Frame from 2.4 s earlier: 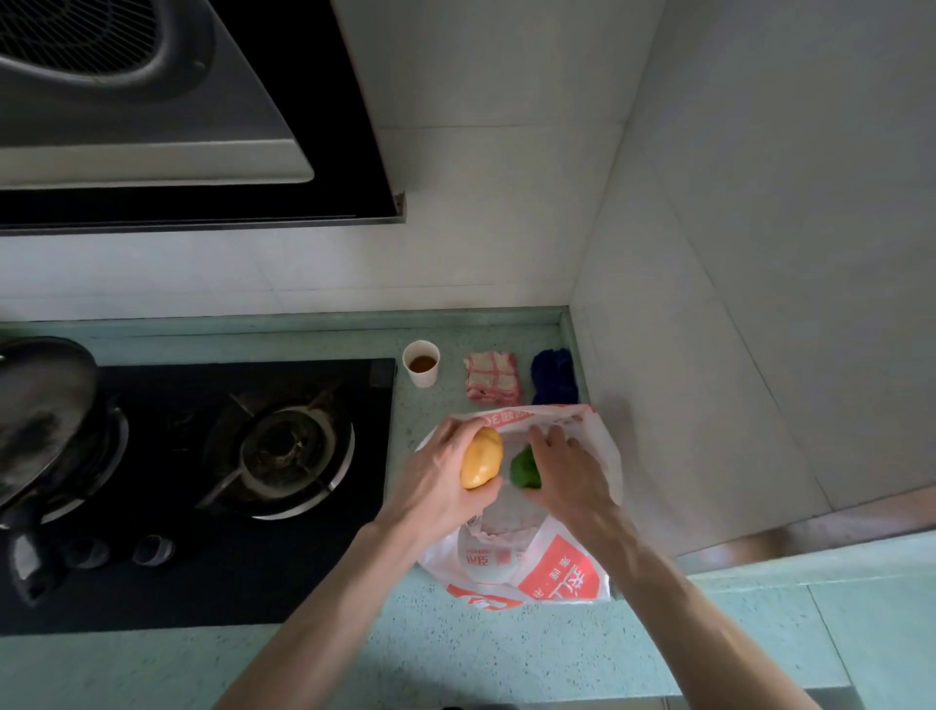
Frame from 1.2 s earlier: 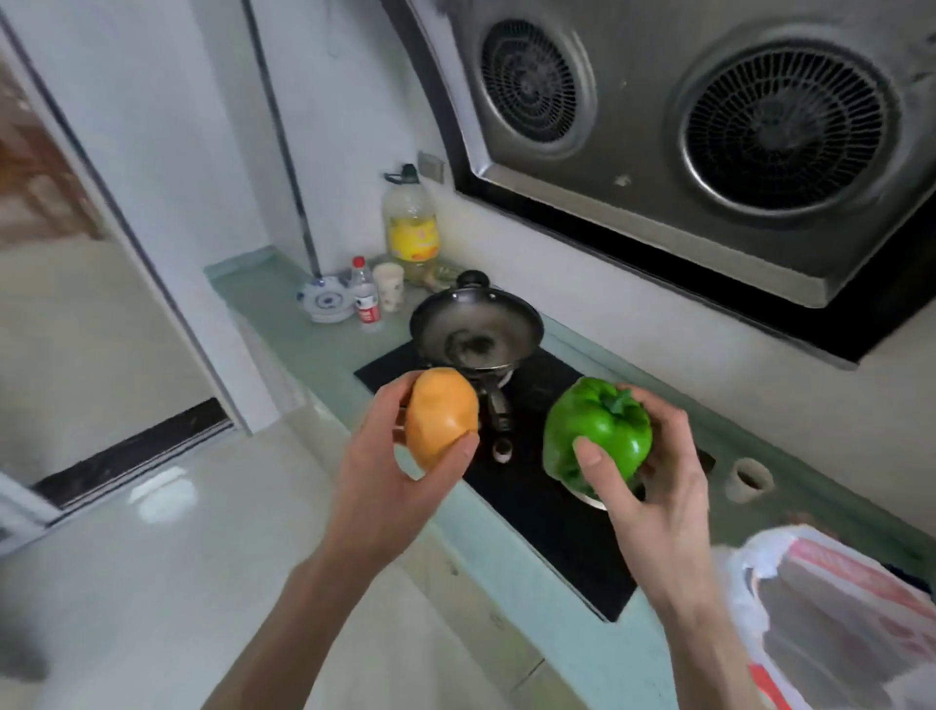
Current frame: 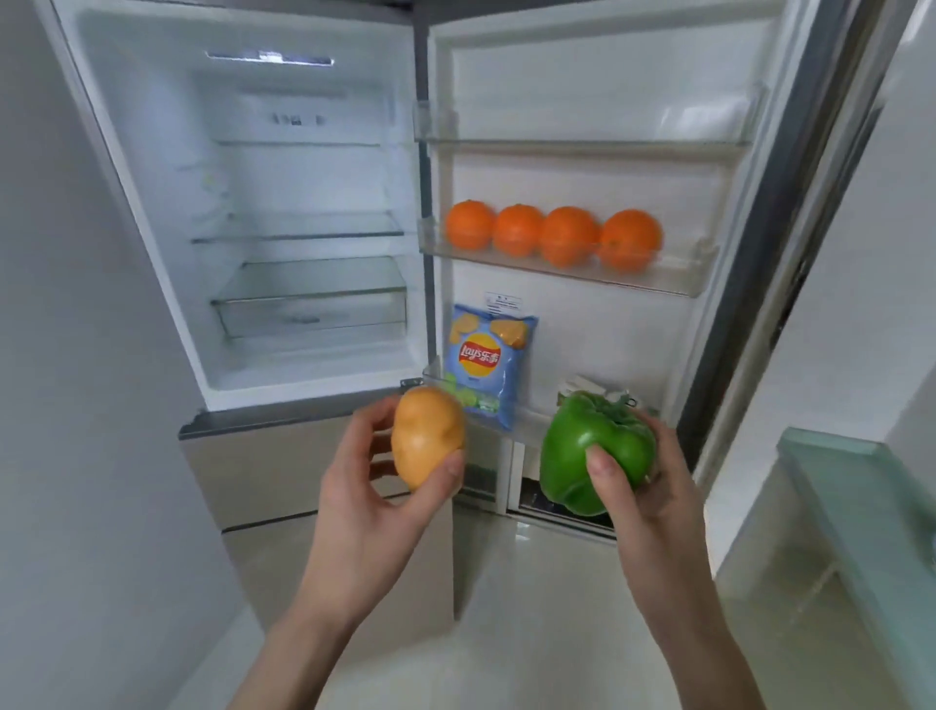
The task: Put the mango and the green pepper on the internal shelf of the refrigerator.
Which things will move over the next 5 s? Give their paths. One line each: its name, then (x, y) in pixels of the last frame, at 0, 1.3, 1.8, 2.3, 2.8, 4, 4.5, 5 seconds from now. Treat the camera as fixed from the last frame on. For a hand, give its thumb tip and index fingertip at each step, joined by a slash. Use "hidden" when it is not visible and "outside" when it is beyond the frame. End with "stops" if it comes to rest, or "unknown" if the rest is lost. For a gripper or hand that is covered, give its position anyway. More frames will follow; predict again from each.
yellow mango: (429, 436) (256, 279) (252, 271) (266, 271) (279, 267) stops
green bell pepper: (595, 452) (328, 277) (310, 264) (321, 261) stops
left hand: (461, 462)/(417, 411) (277, 285)/(246, 267) (268, 280)/(242, 259) (277, 281)/(259, 258) (287, 276)/(275, 252) (277, 277)/(262, 256) (284, 289)/(274, 272) (351, 317)/(345, 297)
right hand: (590, 465)/(605, 413) (319, 282)/(339, 262) (300, 267)/(324, 253) (308, 265)/(332, 250) (309, 263)/(328, 252) (310, 275)/(344, 248) (323, 283)/(346, 261) (374, 309)/(402, 289)

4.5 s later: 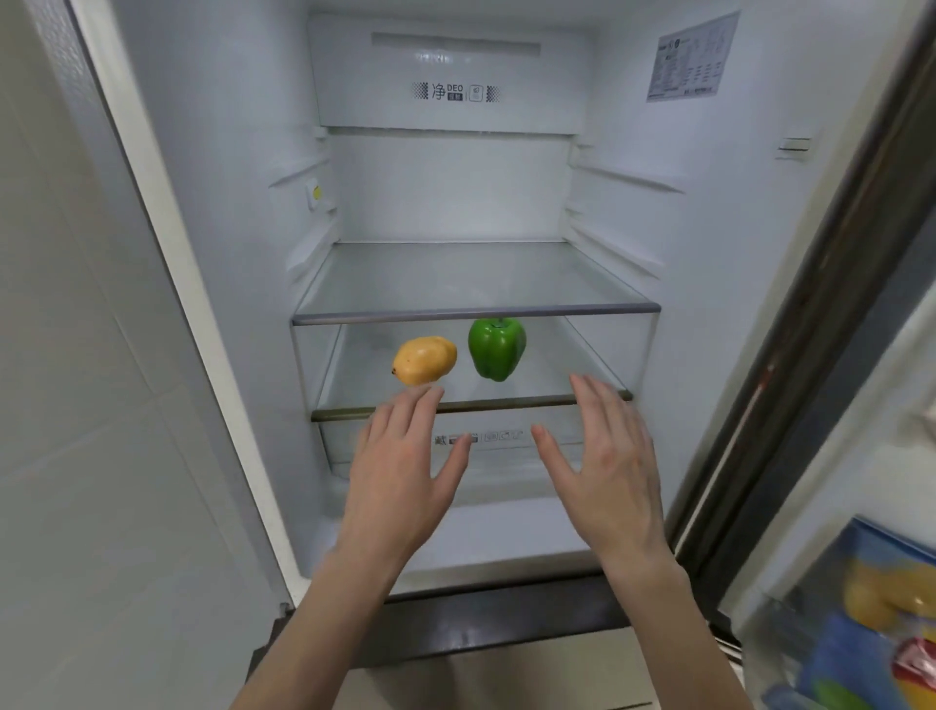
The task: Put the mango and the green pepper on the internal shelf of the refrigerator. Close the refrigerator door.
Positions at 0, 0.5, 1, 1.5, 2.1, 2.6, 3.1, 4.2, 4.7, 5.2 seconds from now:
upper refrigerator door: (863, 512) (863, 512) (863, 512) (863, 512) (863, 512) (863, 512) outside outside (670, 354) (455, 279)
left hand: (464, 434)/(439, 389) (715, 625)/(667, 537) outside unknown
right hand: (541, 426)/(578, 375) (815, 641)/(840, 545) outside unknown

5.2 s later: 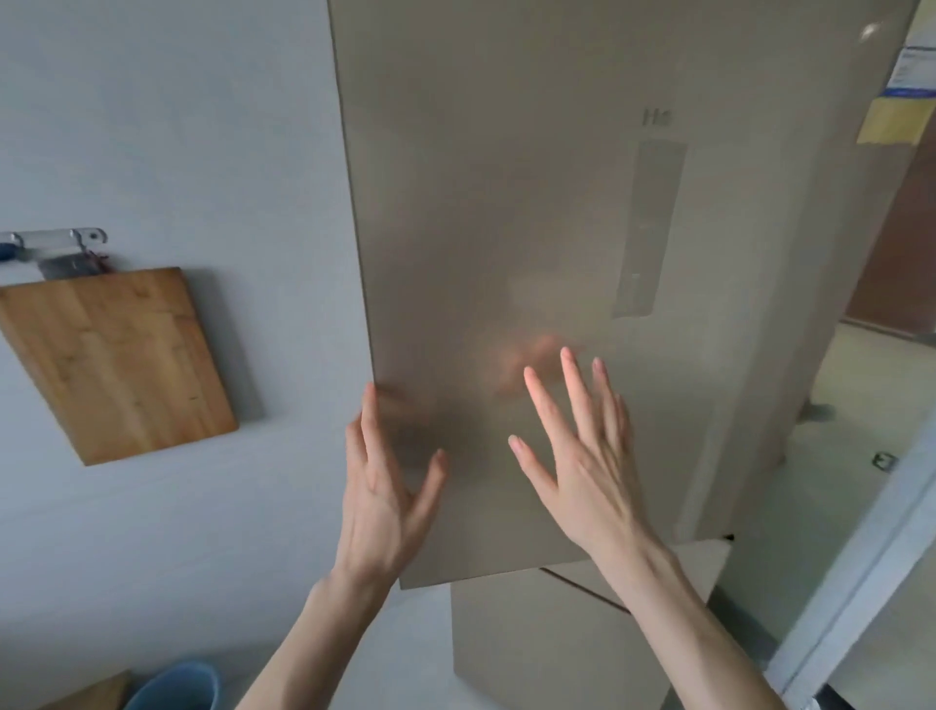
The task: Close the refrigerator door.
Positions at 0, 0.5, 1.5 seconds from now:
upper refrigerator door: (600, 263) (608, 249) (616, 252)
left hand: (441, 451)/(371, 384) (466, 390)/(429, 329) (495, 352)/(478, 302)
right hand: (520, 436)/(539, 371) (520, 391)/(537, 335) (541, 360)/(559, 315)

